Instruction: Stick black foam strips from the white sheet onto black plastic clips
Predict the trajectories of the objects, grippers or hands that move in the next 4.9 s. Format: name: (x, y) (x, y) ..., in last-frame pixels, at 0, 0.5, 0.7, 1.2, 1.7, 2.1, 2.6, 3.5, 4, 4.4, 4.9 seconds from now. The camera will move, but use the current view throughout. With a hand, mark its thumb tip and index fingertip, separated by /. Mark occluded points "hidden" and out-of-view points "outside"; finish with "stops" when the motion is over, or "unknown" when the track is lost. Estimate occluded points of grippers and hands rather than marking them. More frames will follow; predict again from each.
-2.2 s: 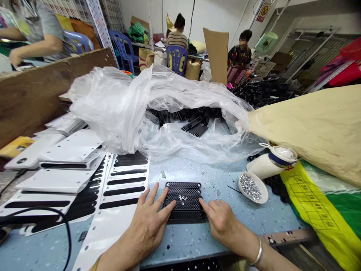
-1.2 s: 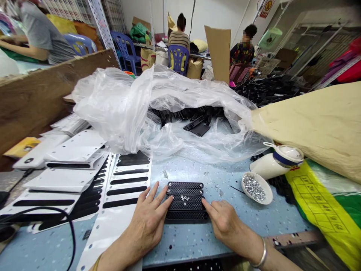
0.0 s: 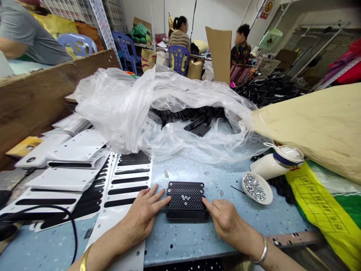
left hand: (150, 209)/(171, 198) (165, 201)/(177, 194) (177, 197)/(184, 192) (177, 203)/(180, 205) (170, 205)/(179, 197) (165, 211)/(178, 203) (164, 218)/(180, 206) (153, 219)/(172, 207) (147, 219)/(170, 208) (147, 221)/(171, 207) (152, 218)/(175, 204)
right hand: (218, 212)/(202, 200) (199, 200)/(195, 204) (192, 200)/(190, 205) (193, 204)/(195, 212) (200, 209)/(193, 205) (204, 210)/(196, 207) (209, 217)/(195, 206) (213, 212)/(204, 212) (215, 213)/(203, 208) (217, 214)/(203, 209) (215, 208)/(204, 213)

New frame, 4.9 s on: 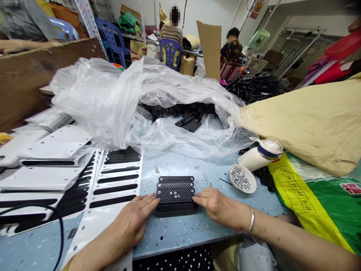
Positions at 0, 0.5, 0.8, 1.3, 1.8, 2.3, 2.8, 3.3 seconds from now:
left hand: (141, 214)/(165, 198) (141, 213)/(163, 200) (141, 214)/(162, 200) (161, 201)/(166, 199) (165, 208)/(166, 216) (159, 220)/(170, 210) (158, 223)/(171, 212) (155, 225)/(171, 212)
right hand: (203, 200)/(193, 206) (200, 200)/(192, 203) (199, 197)/(191, 197) (187, 195)/(185, 198) (188, 205)/(188, 214) (192, 209)/(185, 209) (203, 219)/(189, 208) (209, 217)/(194, 210)

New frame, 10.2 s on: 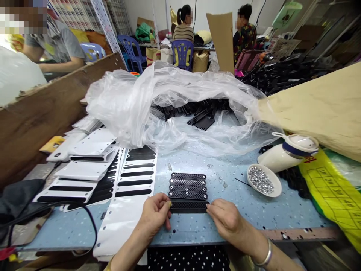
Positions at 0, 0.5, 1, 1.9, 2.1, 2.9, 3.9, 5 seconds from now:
black foam strip: (133, 193) (133, 193) (133, 193) (133, 193) (133, 193) (137, 239) (136, 224) (180, 224)
white sheet of foam strips: (133, 197) (133, 197) (133, 197) (133, 197) (132, 208) (128, 250) (130, 249) (136, 206)
right hand: (212, 209)/(211, 221) (211, 209)/(210, 221) (189, 194)/(190, 196) (265, 168)/(267, 172) (261, 188)/(255, 190) outside (120, 244)/(123, 262) (177, 242)/(175, 230)

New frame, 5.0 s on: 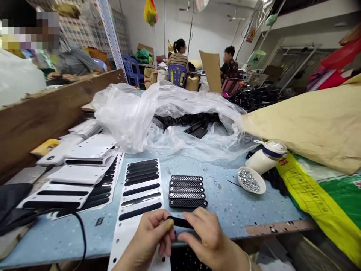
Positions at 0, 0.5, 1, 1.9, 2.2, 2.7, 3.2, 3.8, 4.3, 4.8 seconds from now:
black plastic clip: (188, 203) (188, 203) (187, 207) (185, 215) (183, 215) (182, 215) (182, 215) (182, 215) (186, 214) (192, 211)
black foam strip: (182, 223) (194, 220) (195, 206) (186, 213) (184, 213) (183, 213) (182, 213) (182, 213) (186, 213) (192, 210)
left hand: (178, 219)/(174, 232) (176, 217)/(174, 217) (170, 209)/(171, 204) (167, 214)/(172, 208) (167, 214)/(172, 208) (167, 214)/(173, 204) (169, 212)/(175, 207) (169, 212)/(176, 209) (169, 211)/(176, 209) (181, 214)/(186, 206)
right hand: (182, 232)/(180, 223) (202, 218)/(196, 215) (206, 207)/(204, 204) (193, 210)/(189, 206) (192, 211)/(189, 206) (192, 211)/(187, 207) (190, 212)/(187, 207) (193, 214)/(187, 207) (202, 216)/(198, 203) (207, 213)/(204, 201)

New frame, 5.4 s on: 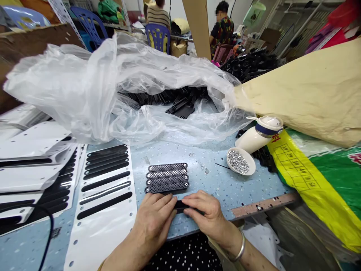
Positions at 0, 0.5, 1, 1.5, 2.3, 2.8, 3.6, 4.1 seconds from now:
black plastic clip: (176, 208) (176, 208) (173, 208) (182, 213) (173, 263) outside outside outside
black foam strip: (177, 205) (177, 206) (175, 206) (184, 210) (172, 262) outside outside outside
left hand: (173, 208)/(181, 200) (173, 207)/(182, 200) (173, 209)/(180, 200) (179, 215)/(185, 201) (162, 264)/(170, 251) outside outside outside
right hand: (186, 209)/(180, 202) (187, 209)/(180, 205) (187, 209)/(184, 198) (172, 238)/(181, 206) outside/(165, 264) outside outside outside

